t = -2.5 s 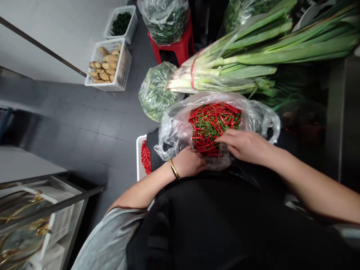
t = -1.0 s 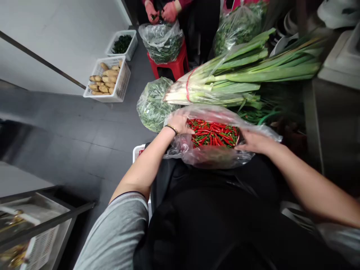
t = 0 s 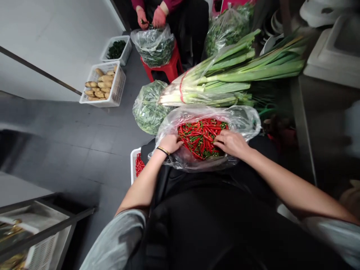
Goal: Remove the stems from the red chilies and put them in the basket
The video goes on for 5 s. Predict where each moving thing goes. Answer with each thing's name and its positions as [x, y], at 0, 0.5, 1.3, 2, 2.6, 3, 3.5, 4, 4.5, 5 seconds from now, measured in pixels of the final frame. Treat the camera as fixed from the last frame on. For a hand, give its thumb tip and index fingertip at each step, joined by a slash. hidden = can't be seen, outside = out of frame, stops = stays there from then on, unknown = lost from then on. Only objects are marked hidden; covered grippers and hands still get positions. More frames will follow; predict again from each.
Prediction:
handful of red chilies: hidden hidden hidden [194, 138] [190, 145] [198, 142] [185, 144] [197, 145] [183, 152] [182, 142]
left hand: [185, 141]/[182, 142] [206, 136]/[204, 139] [205, 156]/[201, 161] [206, 135]/[201, 138] [197, 135]/[194, 140] [208, 139]/[203, 145] [190, 136]/[191, 136] [212, 150]/[203, 152] [186, 147]/[192, 145] [194, 140]/[194, 142]
right hand: [214, 141]/[215, 143] [213, 130]/[210, 126] [203, 153]/[205, 156] [221, 129]/[222, 129] [214, 135]/[222, 140] [209, 147]/[210, 151] [203, 126]/[205, 123] [204, 145]/[204, 147] [208, 139]/[203, 130] [217, 135]/[216, 134]

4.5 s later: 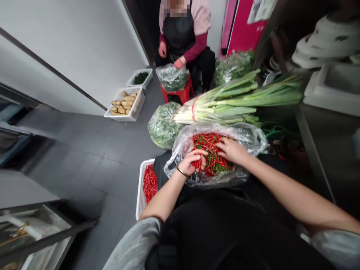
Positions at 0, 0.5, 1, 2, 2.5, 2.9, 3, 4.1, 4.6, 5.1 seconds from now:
clear plastic bag of red chilies: [211, 153] [211, 153] [211, 153] [211, 153] [211, 153] [211, 153] [211, 153] [217, 154] [216, 149] [218, 152]
handful of red chilies: [197, 163] [196, 153] [210, 165] [217, 158] [213, 171] [215, 170] [214, 170] hidden [204, 158] [200, 161]
left hand: [200, 158]/[205, 157] [207, 152]/[206, 154] [224, 173]/[219, 171] [232, 164]/[223, 165] [224, 166]/[217, 171] [228, 177]/[216, 179] [227, 177]/[216, 178] [209, 151]/[209, 147] [212, 152]/[207, 154] [205, 160]/[205, 159]
right hand: [219, 153]/[215, 145] [229, 150]/[227, 149] [220, 167]/[223, 170] [225, 151]/[225, 152] [223, 161]/[222, 166] [219, 165]/[220, 168] [217, 166]/[221, 170] [255, 130]/[259, 128] [209, 161]/[213, 168] [248, 146]/[256, 145]

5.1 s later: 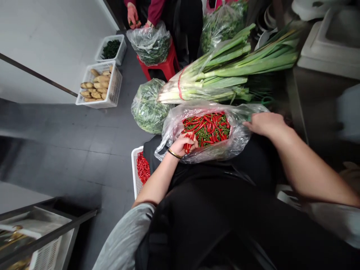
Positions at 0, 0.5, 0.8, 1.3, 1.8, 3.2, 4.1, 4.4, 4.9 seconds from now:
handful of red chilies: [188, 143] [198, 138] [209, 136] [217, 163] [199, 144] [199, 148] [188, 144] [199, 145] [188, 137]
left hand: [194, 142]/[194, 140] [212, 142]/[202, 140] [223, 135]/[214, 135] [221, 166]/[218, 165] [211, 144]/[208, 145] [208, 150]/[207, 150] [192, 136]/[190, 141] [209, 139]/[205, 143] [198, 131]/[195, 134]
right hand: [237, 122]/[244, 120] [218, 132]/[221, 137] [217, 128]/[217, 133] [222, 132]/[222, 134] [215, 143]/[217, 144] [211, 152]/[215, 159] [219, 142]/[218, 141] [215, 139]/[216, 141] [211, 146]/[213, 144]

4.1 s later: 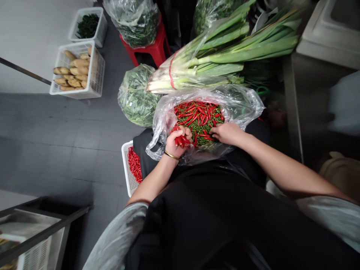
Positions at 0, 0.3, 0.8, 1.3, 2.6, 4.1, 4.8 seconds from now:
handful of red chilies: [181, 140] [193, 140] [181, 132] [199, 133] [192, 135] hidden hidden
left hand: [185, 130]/[182, 135] [203, 133]/[199, 137] [191, 125]/[188, 128] [205, 136]/[199, 134] [202, 132]/[196, 129] unknown
right hand: [213, 135]/[212, 134] [210, 133]/[210, 135] [205, 139]/[207, 137] [208, 133]/[208, 134] [208, 130]/[211, 130] [218, 123]/[220, 124] [215, 162]/[217, 165]

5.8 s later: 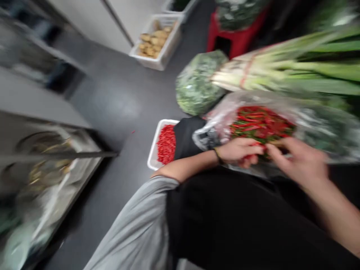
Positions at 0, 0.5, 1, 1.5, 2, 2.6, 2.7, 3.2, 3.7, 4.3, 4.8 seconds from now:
handful of red chilies: [260, 149] [254, 131] [257, 148] [253, 149] [265, 134] [250, 135] [250, 133] [256, 137] [251, 133] [249, 141] [258, 149]
left hand: [268, 153]/[265, 155] [269, 133]/[255, 136] [271, 155]/[256, 154] [269, 150]/[260, 152] [277, 144]/[269, 140] [270, 131]/[258, 133] [271, 135]/[258, 133] [271, 142]/[258, 143] [271, 139]/[260, 139] [263, 140]/[257, 144] [266, 156]/[260, 152]
right hand: [281, 155]/[279, 152] [277, 140]/[277, 144] [270, 149]/[268, 157] [277, 137]/[275, 146] [282, 133]/[282, 138] [284, 123]/[288, 130] [287, 126]/[288, 130] [256, 157]/[263, 162] [279, 135]/[282, 139] [268, 135]/[271, 134] [268, 147]/[270, 150]

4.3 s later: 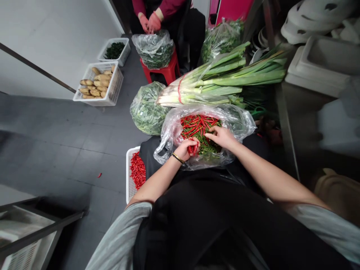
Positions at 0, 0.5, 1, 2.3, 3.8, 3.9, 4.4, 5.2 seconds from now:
handful of red chilies: [192, 147] [202, 150] [186, 145] [195, 137] [189, 144] [186, 143] [202, 135] [199, 142]
left hand: [199, 143]/[199, 147] [208, 153]/[203, 151] [191, 138]/[194, 139] [206, 139]/[202, 137] [194, 144]/[194, 143] [194, 142]/[193, 141] [208, 140]/[205, 140] [209, 148]/[202, 145]
right hand: [206, 136]/[209, 134] [206, 146]/[208, 147] [202, 130]/[200, 127] [207, 139]/[211, 141] [198, 122]/[205, 122] [200, 124]/[205, 127] [207, 138]/[209, 139] [206, 140]/[211, 144]

